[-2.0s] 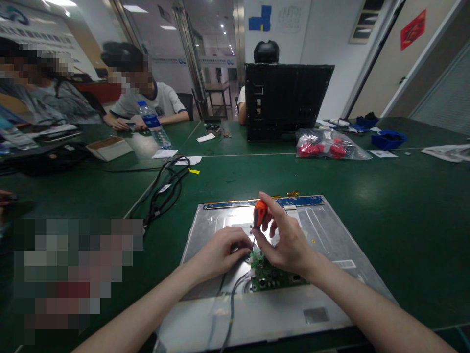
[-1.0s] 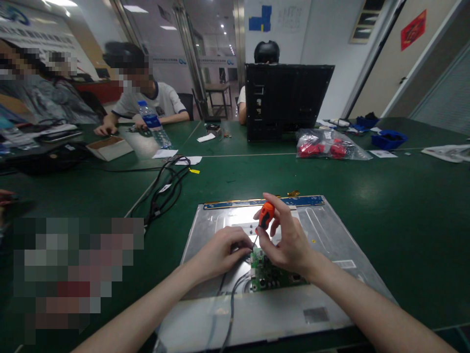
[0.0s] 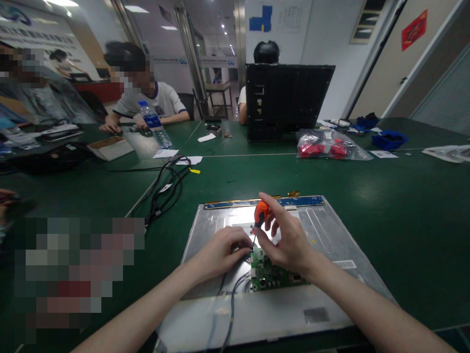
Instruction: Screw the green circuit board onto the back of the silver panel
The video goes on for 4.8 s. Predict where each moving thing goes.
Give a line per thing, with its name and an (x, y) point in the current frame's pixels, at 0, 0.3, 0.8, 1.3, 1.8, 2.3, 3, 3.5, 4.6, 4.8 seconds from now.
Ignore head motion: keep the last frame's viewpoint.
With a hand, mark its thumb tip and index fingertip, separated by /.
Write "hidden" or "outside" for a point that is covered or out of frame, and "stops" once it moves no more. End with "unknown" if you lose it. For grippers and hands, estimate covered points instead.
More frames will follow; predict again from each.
orange and black screwdriver: (260, 218) (260, 217) (258, 218) (259, 220) (258, 221) (258, 221) (263, 218) (268, 211) stops
left hand: (251, 251)/(250, 255) (250, 251)/(248, 256) (250, 250)/(250, 254) (250, 251)/(250, 256) (251, 251)/(250, 254) (252, 251)/(250, 253) (250, 251)/(250, 255) (248, 243)/(253, 243) (239, 233)/(244, 235) (240, 233)/(246, 235)
right hand: (259, 231)/(260, 195) (261, 231)/(263, 195) (257, 230)/(260, 196) (257, 233)/(259, 201) (259, 232)/(257, 200) (259, 233)/(257, 200) (260, 230)/(266, 197) (263, 222)/(272, 190) stops

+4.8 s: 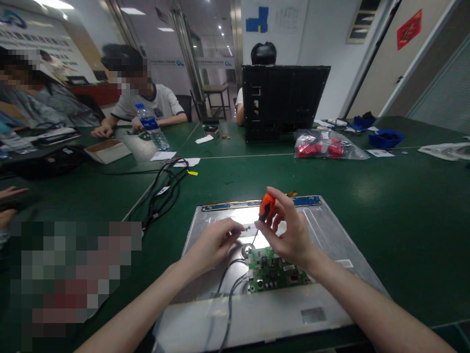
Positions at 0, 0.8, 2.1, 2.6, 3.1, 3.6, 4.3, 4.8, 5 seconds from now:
orange and black screwdriver: (264, 211) (261, 219) (260, 221) (261, 222) (256, 235) (253, 237) stops
left hand: (238, 234)/(244, 236) (247, 279)/(254, 278) (247, 296)/(255, 292) (244, 293)/(249, 293) (243, 296)/(245, 297) (245, 294)/(246, 297) stops
right hand: (260, 223)/(267, 190) (256, 232)/(260, 194) (256, 235)/(258, 198) (256, 235)/(260, 198) (250, 250)/(252, 212) (250, 253)/(249, 217) (251, 252)/(248, 217) (251, 255)/(247, 219) (252, 256)/(247, 219)

